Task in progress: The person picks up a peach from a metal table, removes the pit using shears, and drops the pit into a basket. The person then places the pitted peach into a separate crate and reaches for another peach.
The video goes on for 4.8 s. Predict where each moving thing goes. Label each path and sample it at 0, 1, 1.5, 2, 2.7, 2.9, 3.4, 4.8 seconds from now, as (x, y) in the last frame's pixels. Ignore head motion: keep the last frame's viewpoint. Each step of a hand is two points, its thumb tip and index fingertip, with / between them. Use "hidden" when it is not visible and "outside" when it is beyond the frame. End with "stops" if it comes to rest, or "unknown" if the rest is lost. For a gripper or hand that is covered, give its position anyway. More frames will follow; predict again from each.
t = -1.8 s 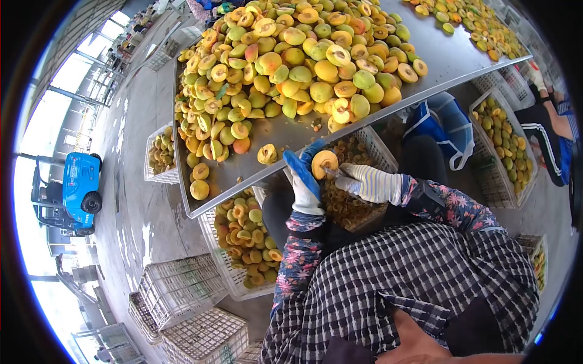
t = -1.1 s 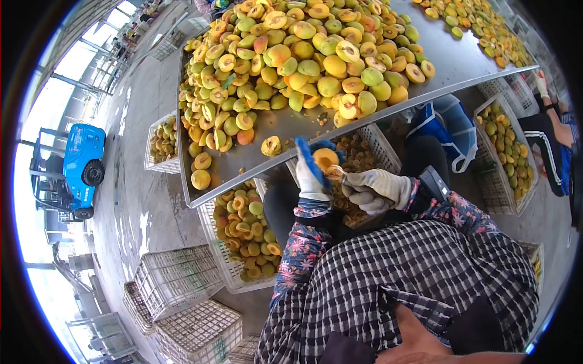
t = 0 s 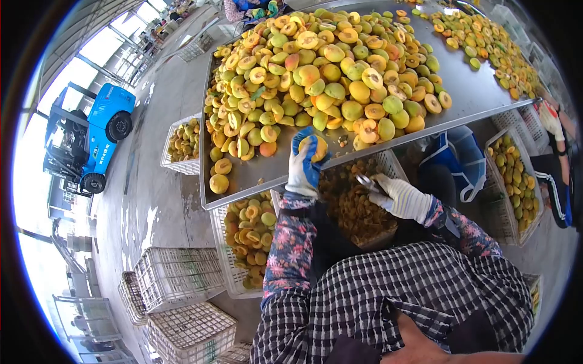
metal pitting shears: (369, 184) (357, 175) (360, 172) (358, 175) (354, 192) (355, 195) (355, 198) (375, 203)
yellow peach half: (314, 148) (345, 168) (343, 171) (336, 179) (344, 184) (345, 184) (351, 184) hidden
left hand: (303, 138)/(309, 133) (324, 154)/(344, 151) (331, 170)/(340, 152) (320, 164)/(337, 162) (323, 164)/(340, 168) (325, 163)/(342, 169) (341, 164)/(354, 172) (276, 135)/(260, 126)
right hand: (374, 199)/(375, 185) (359, 188)/(362, 172) (363, 186)/(365, 174) (360, 189)/(364, 177) (361, 204)/(365, 188) (358, 205)/(358, 193) (354, 206)/(352, 203) (379, 213)/(384, 204)

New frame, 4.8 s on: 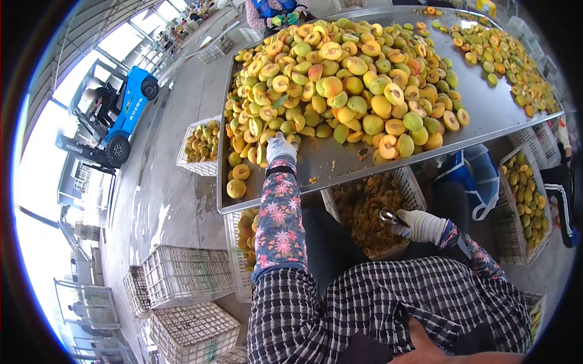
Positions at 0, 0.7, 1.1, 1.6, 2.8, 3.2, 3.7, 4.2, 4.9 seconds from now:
metal pitting shears: (391, 218) (372, 185) (370, 196) (369, 207) (368, 210) (369, 212) (383, 216) (392, 221) (379, 211)
yellow-green peach half: hidden (349, 186) (359, 190) (360, 197) (363, 195) (364, 200) hidden hidden hidden
red-orange peach half: (287, 158) (287, 158) (287, 158) (287, 158) (287, 158) (287, 158) (287, 158) (293, 162) (306, 169)
left hand: (297, 145)/(281, 135) (322, 171)/(345, 167) (343, 179)/(356, 175) (339, 179)/(359, 181) (356, 175)/(367, 181) (359, 181)/(371, 186) (343, 190)/(341, 191) (293, 160)/(284, 152) (287, 161)/(302, 152)
right hand: (394, 229)/(399, 220) (375, 203)/(380, 193) (370, 208)/(377, 196) (371, 215)/(373, 207) (366, 219)/(365, 216) (368, 215)/(372, 229) (390, 226)/(392, 230) (400, 228)/(392, 213) (385, 224)/(386, 209)

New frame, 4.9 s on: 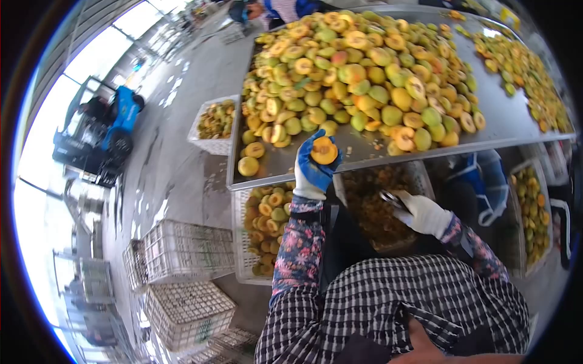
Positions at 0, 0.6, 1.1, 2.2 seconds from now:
metal pitting shears: (393, 200) (379, 184) (385, 188) (400, 218)
red-orange peach half: (323, 150) (368, 172) (377, 177) hidden
left hand: (306, 140)/(321, 132) (349, 156)/(368, 155) (363, 157)/(380, 160) (341, 139)/(328, 127)
right hand: (397, 214)/(399, 199) (384, 198)/(389, 183) (389, 187)/(380, 193) (407, 229)/(408, 219)

